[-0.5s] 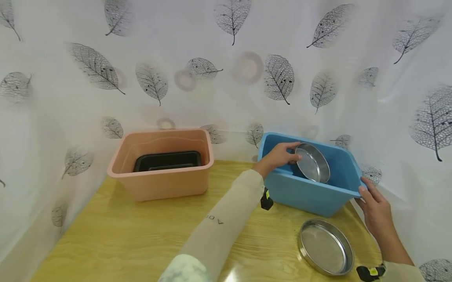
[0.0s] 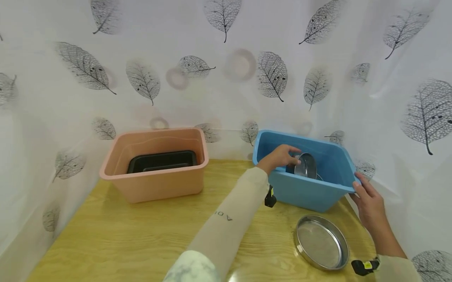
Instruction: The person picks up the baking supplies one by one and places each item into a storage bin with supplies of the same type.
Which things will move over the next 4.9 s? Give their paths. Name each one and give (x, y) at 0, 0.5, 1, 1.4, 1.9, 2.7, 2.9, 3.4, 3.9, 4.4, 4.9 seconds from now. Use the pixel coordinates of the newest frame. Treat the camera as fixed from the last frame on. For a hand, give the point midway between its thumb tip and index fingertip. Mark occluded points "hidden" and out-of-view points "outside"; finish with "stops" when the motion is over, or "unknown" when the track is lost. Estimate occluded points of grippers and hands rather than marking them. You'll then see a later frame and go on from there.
round silver cake pan: (321, 243) (321, 243) (321, 243) (321, 243) (321, 243) (321, 243) (321, 243) (322, 242) (323, 243) (323, 244) (309, 239)
left hand: (302, 156) (304, 156) (309, 156) (312, 173) (302, 196) (300, 223) (303, 226) (307, 230) (307, 228) (309, 230) (296, 221)

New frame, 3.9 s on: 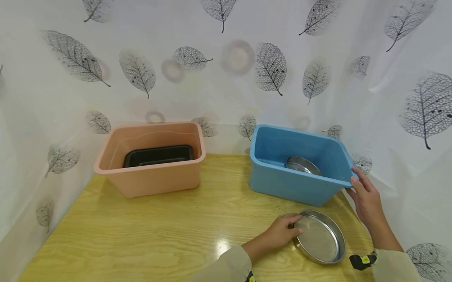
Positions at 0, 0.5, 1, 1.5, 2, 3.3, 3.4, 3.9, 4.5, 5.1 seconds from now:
round silver cake pan: (319, 237) (320, 238) (306, 234) (302, 232) (301, 229) (311, 204) (311, 198) (308, 169) (310, 155) (306, 152)
left hand: (304, 223) (306, 224) (294, 215) (288, 214) (286, 211) (288, 185) (289, 179) (288, 153) (294, 137) (297, 137)

